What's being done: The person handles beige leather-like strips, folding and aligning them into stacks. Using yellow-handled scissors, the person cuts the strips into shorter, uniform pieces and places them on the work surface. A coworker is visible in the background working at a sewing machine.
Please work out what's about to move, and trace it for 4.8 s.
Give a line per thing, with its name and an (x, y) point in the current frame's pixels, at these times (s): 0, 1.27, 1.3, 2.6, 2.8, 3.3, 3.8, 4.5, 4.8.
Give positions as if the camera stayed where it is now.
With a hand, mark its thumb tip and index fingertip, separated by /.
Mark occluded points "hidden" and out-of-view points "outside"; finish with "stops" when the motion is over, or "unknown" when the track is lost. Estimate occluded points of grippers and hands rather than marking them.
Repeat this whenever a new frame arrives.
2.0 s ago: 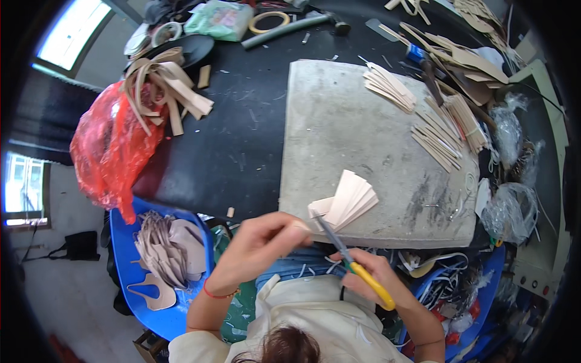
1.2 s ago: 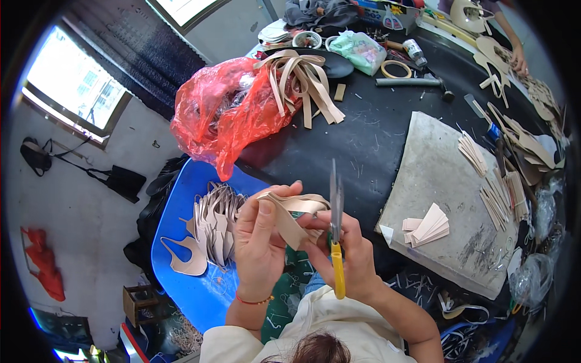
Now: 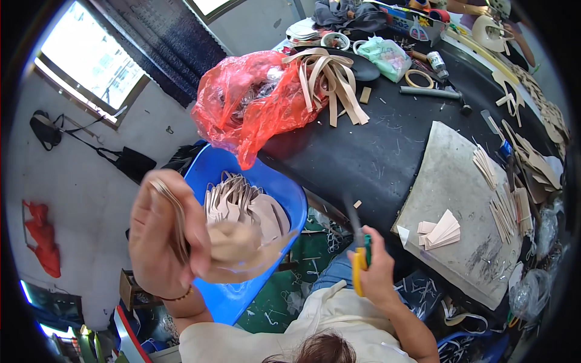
yellow and green handled scissors: (360, 247) (410, 181) (409, 181) (400, 168) (368, 188) (424, 168) (495, 215) (443, 303) (420, 293)
bunch of long beige strips: (211, 243) (374, 193) (372, 194) (348, 205) (317, 216) (352, 206) (437, 224) (424, 232) (421, 231)
left hand: (151, 194)/(174, 179) (369, 206)/(362, 186) (369, 206)/(363, 185) (315, 259)/(309, 220) (352, 237)/(334, 192) (359, 241)/(358, 219) (409, 241)/(403, 243) (414, 237)/(407, 250) (414, 233)/(407, 247)
right hand: (350, 255)/(366, 228) (390, 187)/(410, 154) (390, 187)/(409, 154) (373, 193)/(380, 122) (349, 207)/(346, 135) (388, 184)/(402, 133) (471, 216)/(488, 190) (423, 313)/(442, 279) (405, 307)/(414, 287)

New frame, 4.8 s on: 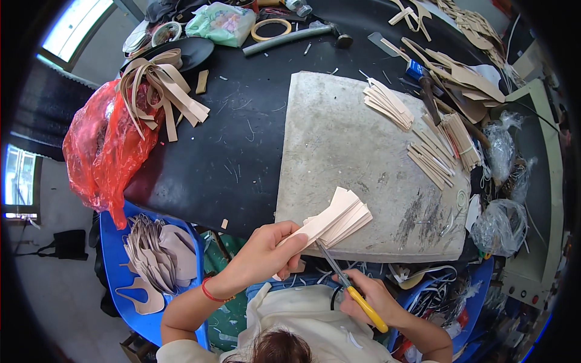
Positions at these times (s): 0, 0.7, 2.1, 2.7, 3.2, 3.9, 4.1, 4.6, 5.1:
yellow and green handled scissors: (349, 286) (330, 267) (396, 193) (378, 287) (338, 264) (355, 256) (344, 244) (383, 232) (397, 237)
bunch of long beige strips: (316, 225) (312, 229) (319, 235) (315, 223) (306, 233) (286, 258) (298, 267) (315, 265) (314, 269)
left hand: (305, 235)/(306, 248) (306, 233)/(301, 250) (298, 257)/(299, 265) (303, 233)/(304, 245) (307, 236)/(307, 249) (289, 259)/(293, 246) (306, 274)/(303, 244) (312, 291)/(311, 272) (299, 302)/(296, 279)
right hand: (334, 310)/(341, 277) (314, 275)/(318, 269) (360, 208)/(375, 167) (352, 308)/(370, 257) (327, 284)/(329, 261) (334, 285)/(332, 259) (315, 270)/(320, 227) (346, 250)/(358, 209) (356, 249)/(374, 205)

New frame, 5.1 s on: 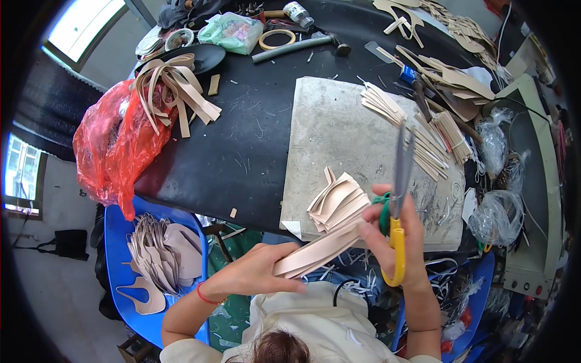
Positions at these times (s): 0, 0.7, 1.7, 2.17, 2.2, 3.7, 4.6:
yellow and green handled scissors: (395, 216) (288, 276) (393, 188) (365, 291) (362, 290) (360, 256) (394, 215)
bunch of long beige strips: (320, 251) (260, 283) (337, 224) (330, 221) (331, 221) (295, 229) (337, 227)
left hand: (305, 287)/(301, 266) (288, 299)/(283, 258) (318, 243)/(310, 254) (313, 234)/(310, 253) (313, 234)/(310, 253) (291, 233)/(297, 240) (339, 239)/(340, 242)
right hand: (358, 229)/(373, 188) (279, 295)/(263, 241) (374, 201)/(391, 170) (353, 315)/(357, 278) (350, 312)/(354, 277) (365, 271)/(341, 261) (358, 241)/(371, 198)

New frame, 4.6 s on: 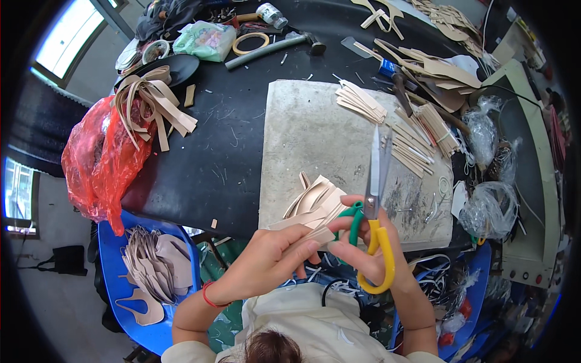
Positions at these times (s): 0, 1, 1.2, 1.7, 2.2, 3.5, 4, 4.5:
yellow and green handled scissors: (373, 218) (340, 272) (336, 268) (337, 267) (391, 287) (457, 211) stops
bunch of long beige strips: (313, 234) (301, 230) (301, 230) (293, 229) (295, 221) hidden hidden hidden
fanned pile of short beige strips: (318, 198) (318, 198) (318, 198) (318, 198) (318, 198) (306, 122) stops
left hand: (316, 246)/(318, 249) (292, 237)/(297, 252) (294, 238)/(297, 254) (294, 225)/(303, 233) (291, 201)/(309, 209) (302, 150)/(315, 119) (302, 162)/(315, 138) (305, 195)/(320, 176)
right hand: (335, 247)/(348, 202) (330, 295)/(332, 266) (325, 287)/(328, 268) (324, 284)/(331, 270) (381, 309)/(377, 275) (488, 200)/(491, 194) (469, 214)/(472, 200) (490, 201)/(490, 190)

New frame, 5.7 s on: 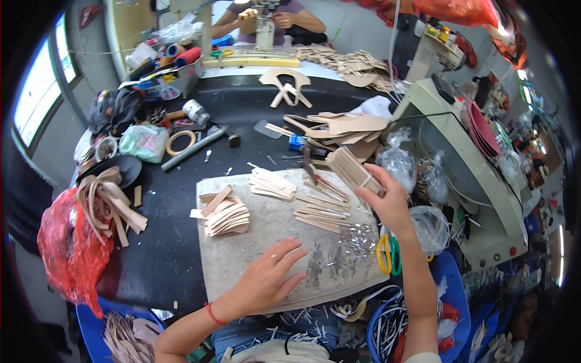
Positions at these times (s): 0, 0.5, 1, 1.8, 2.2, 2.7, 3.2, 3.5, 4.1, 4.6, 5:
bundle of narrow beige strips: (355, 172) (255, 251) (202, 219) (322, 203) (326, 206) stops
stack of beige shoe uppers: (124, 338) (124, 338) (124, 338) (124, 338) (124, 338) (124, 338) (128, 344) (129, 342) (56, 269) (145, 241) (145, 241)
single narrow beige strip: hidden hidden hidden hidden hidden hidden hidden hidden (315, 269) (320, 261) (304, 251)
left hand: (301, 277)/(303, 252) (267, 229)/(260, 220) (208, 199)/(208, 194) (316, 261)/(310, 244) (171, 308)/(162, 298) (125, 351)/(119, 360) (136, 337)/(123, 340) (130, 349)/(122, 349) (78, 298)/(55, 287) (159, 279)/(146, 249) (273, 291)/(268, 276)
right hand: (356, 193)/(364, 170) (285, 264)/(275, 248) (312, 305)/(317, 305) (341, 217)/(330, 184) (354, 215)/(346, 186) (340, 251)/(336, 235) (314, 255)/(304, 240) (320, 262)/(313, 250) (324, 265)/(322, 256) (330, 282)/(318, 271) (301, 256)/(302, 244)

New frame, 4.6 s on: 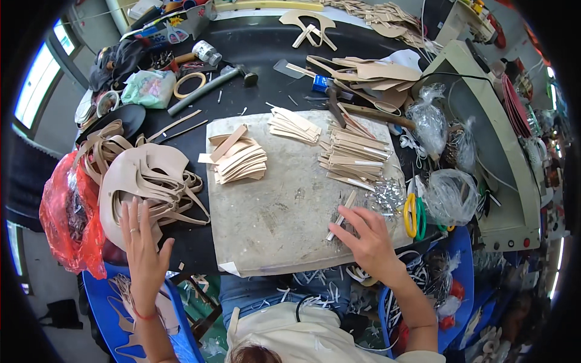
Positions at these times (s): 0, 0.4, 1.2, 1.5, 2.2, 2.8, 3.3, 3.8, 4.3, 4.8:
single narrow beige strip: (341, 215) (328, 201) (257, 243) (263, 253) (268, 246) (271, 241) (275, 237) (268, 234) (251, 220) (280, 216)
left hand: (160, 237)/(144, 204) (289, 249)/(283, 230) (271, 247)/(272, 241) (276, 253)/(276, 250) (274, 249)/(279, 243) (270, 241)/(274, 236) (271, 236)/(276, 233) (269, 236)/(274, 230) (253, 231)/(254, 222) (135, 225)/(131, 214)
right hand: (351, 239)/(339, 226) (324, 208)/(326, 193) (291, 244)/(279, 233) (286, 251)/(282, 240) (297, 241)/(295, 235) (358, 225)/(359, 218) (317, 245)/(315, 237) (297, 243)/(306, 228) (287, 233)/(272, 218) (296, 233)/(291, 222)

